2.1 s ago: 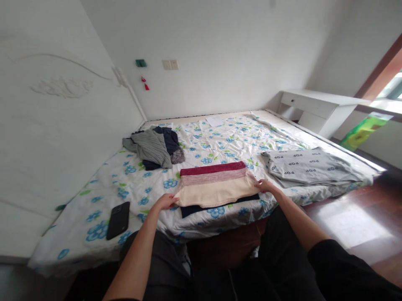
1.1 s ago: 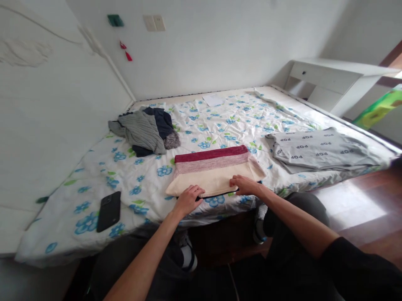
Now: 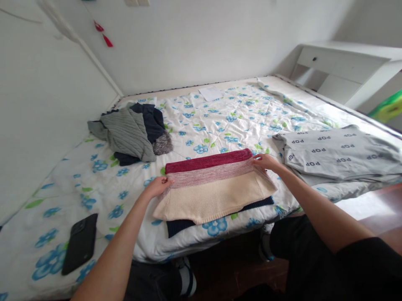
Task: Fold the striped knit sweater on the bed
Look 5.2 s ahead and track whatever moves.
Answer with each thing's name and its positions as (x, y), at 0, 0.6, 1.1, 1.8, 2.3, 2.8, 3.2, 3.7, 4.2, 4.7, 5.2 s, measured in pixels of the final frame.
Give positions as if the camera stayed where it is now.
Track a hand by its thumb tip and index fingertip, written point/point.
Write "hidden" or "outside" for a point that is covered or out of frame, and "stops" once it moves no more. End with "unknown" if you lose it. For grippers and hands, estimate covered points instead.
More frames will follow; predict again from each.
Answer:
left hand: (175, 180)/(168, 186) (172, 178)/(168, 179) (175, 168)/(170, 172) (177, 172)/(175, 176) (174, 169)/(166, 164) (195, 180)/(189, 167) (190, 181)/(182, 167) (195, 180)/(181, 167) stops
right hand: (251, 161)/(254, 160) (251, 160)/(254, 161) (246, 153)/(247, 155) (244, 156)/(247, 160) (248, 153)/(250, 153) (222, 158)/(227, 148) (182, 175)/(180, 166) (227, 164)/(226, 156) (244, 152)/(244, 148) (248, 150)/(249, 150) (234, 150)/(236, 142)

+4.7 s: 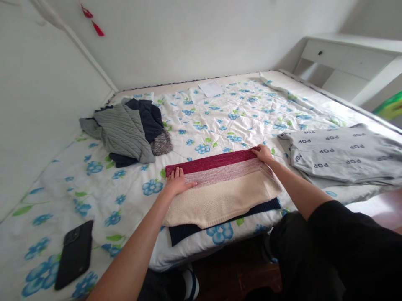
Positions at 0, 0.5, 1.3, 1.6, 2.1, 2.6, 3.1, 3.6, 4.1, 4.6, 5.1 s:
left hand: (197, 183)/(182, 168) (198, 182)/(181, 168) (197, 182)/(182, 168) (198, 182)/(182, 168) (198, 182)/(182, 167) (195, 181)/(185, 169) (193, 208)/(185, 192) (188, 232)/(192, 212) (178, 232)/(186, 220) (201, 229)/(206, 221) (196, 229)/(201, 230)
right hand: (252, 150)/(253, 150) (238, 151)/(239, 141) (211, 172)/(210, 162) (244, 160)/(244, 153) (244, 155)/(246, 149) (248, 160)/(248, 153) (257, 178)/(260, 166) (267, 210)/(256, 182) (264, 205)/(257, 197) (249, 214)/(239, 210) (250, 215)/(241, 213)

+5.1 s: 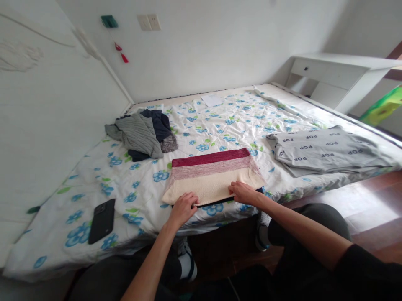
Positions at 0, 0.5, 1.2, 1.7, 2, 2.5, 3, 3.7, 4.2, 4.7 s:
left hand: (193, 205)/(197, 206) (195, 207)/(200, 207) (202, 203)/(200, 203) (202, 186)/(201, 178) (195, 175)/(190, 166) (191, 173)/(184, 164) stops
right hand: (237, 195)/(231, 195) (237, 199)/(231, 197) (236, 196)/(233, 197) (232, 198)/(232, 196) (233, 198)/(232, 197) (206, 170)/(206, 161) (200, 168)/(202, 159) (245, 151)/(246, 147) (241, 149)/(241, 151) (245, 149)/(247, 148)

